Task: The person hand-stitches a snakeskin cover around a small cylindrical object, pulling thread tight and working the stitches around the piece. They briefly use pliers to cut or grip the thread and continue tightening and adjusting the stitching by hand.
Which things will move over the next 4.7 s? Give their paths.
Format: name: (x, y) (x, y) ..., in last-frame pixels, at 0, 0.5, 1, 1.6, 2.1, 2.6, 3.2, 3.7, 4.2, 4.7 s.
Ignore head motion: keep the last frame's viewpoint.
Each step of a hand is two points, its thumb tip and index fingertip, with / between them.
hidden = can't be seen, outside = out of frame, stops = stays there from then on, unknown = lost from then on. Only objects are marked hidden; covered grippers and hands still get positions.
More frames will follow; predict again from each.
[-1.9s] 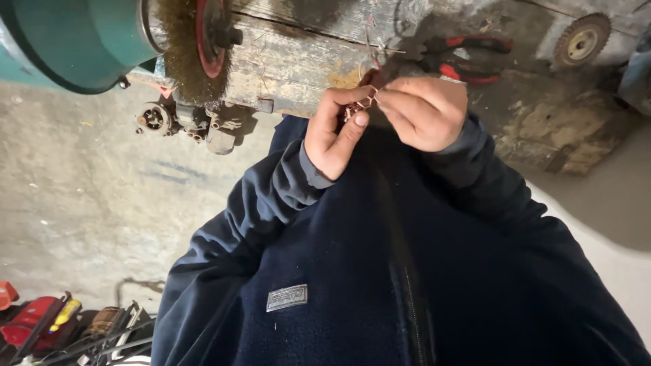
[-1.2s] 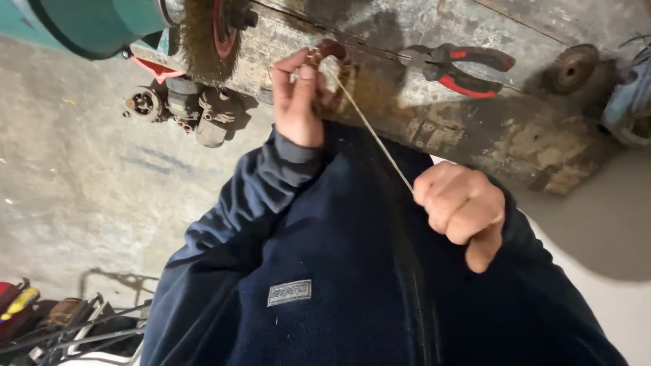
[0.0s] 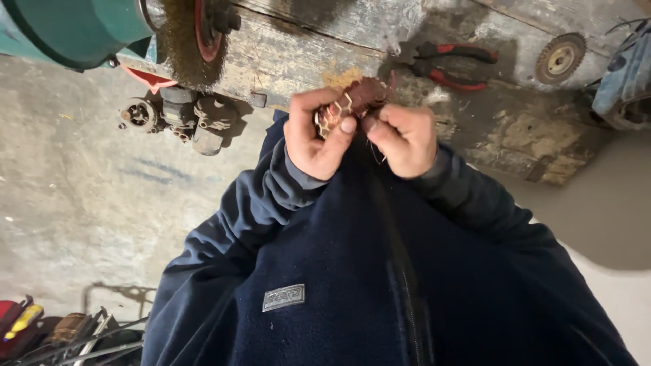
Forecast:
ring-shaped copper wire coil with lacing: (351, 106) (374, 136) (390, 120) (417, 114) (387, 130) (380, 134) (365, 134) (334, 124) (333, 120) (360, 124)
pale lacing thread: (375, 150) (369, 141) (361, 131) (415, 167) (377, 139) (367, 129) (358, 120) (345, 86) (347, 85) (362, 104)
left hand: (352, 123)/(335, 95) (372, 174)/(376, 155) (366, 161)/(378, 141) (381, 210)/(379, 205) (307, 165)/(311, 184) unknown
right hand: (368, 129)/(372, 131) (364, 151)/(371, 130) (387, 171)/(383, 150) (444, 110)/(412, 115) (372, 155)/(380, 129) (369, 166)/(389, 110) (359, 171)/(385, 152) (333, 155)/(351, 140) (344, 159)/(360, 147) (368, 157)/(382, 139)

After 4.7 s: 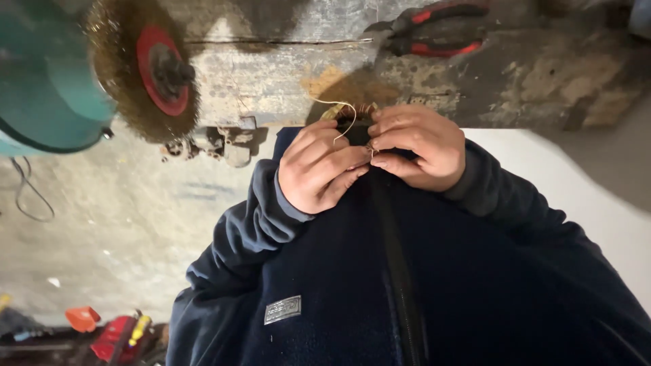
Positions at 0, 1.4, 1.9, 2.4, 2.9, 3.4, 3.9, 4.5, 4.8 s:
ring-shaped copper wire coil with lacing: (352, 130) (356, 94) (350, 87) (352, 99) (349, 111) (366, 107) (343, 115) (364, 152) (364, 151)
pale lacing thread: (348, 110) (359, 92) (353, 83) (359, 105) (368, 107) (384, 116) (413, 111) (398, 141) (400, 143)
left hand: (366, 168)/(362, 152) (374, 132)/(401, 123) (375, 122)/(396, 99) (361, 92)/(378, 67) (363, 103)/(360, 74) (368, 108)/(361, 73) (345, 106)/(328, 71) (375, 150)/(370, 123) (372, 145)/(362, 116)
right hand: (371, 159)/(378, 139) (400, 121)/(414, 106) (390, 97)/(395, 86) (376, 102)/(375, 90) (379, 105)/(381, 94) (389, 105)/(397, 99) (443, 130)/(442, 136) (455, 156)/(441, 170) (477, 167)/(458, 181)

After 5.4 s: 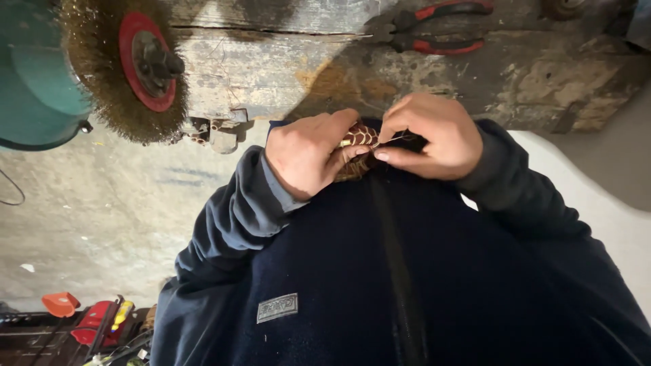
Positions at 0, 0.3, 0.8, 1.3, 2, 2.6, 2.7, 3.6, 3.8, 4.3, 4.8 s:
pale lacing thread: (388, 141) (373, 118) (372, 127) (381, 141) (382, 149) (385, 153) (387, 149) (387, 142) (380, 137) (391, 155) (388, 126)
left hand: (366, 149)/(354, 118) (363, 152)/(356, 124) (366, 151)/(358, 117) (369, 154)/(365, 123) (372, 157)/(368, 131) (377, 157)/(371, 131) (377, 156)/(371, 130) (374, 154)/(371, 126) (367, 153)/(365, 126) (366, 164)/(368, 134) (364, 158)/(367, 129)
right hand: (380, 155)/(385, 135) (376, 162)/(389, 144) (389, 140)/(384, 125) (391, 153)/(388, 137) (388, 157)/(389, 146) (391, 158)/(395, 143) (396, 155)/(394, 140) (388, 137)/(389, 129) (388, 130)/(384, 121) (407, 127)/(401, 126) (396, 111)/(394, 105)

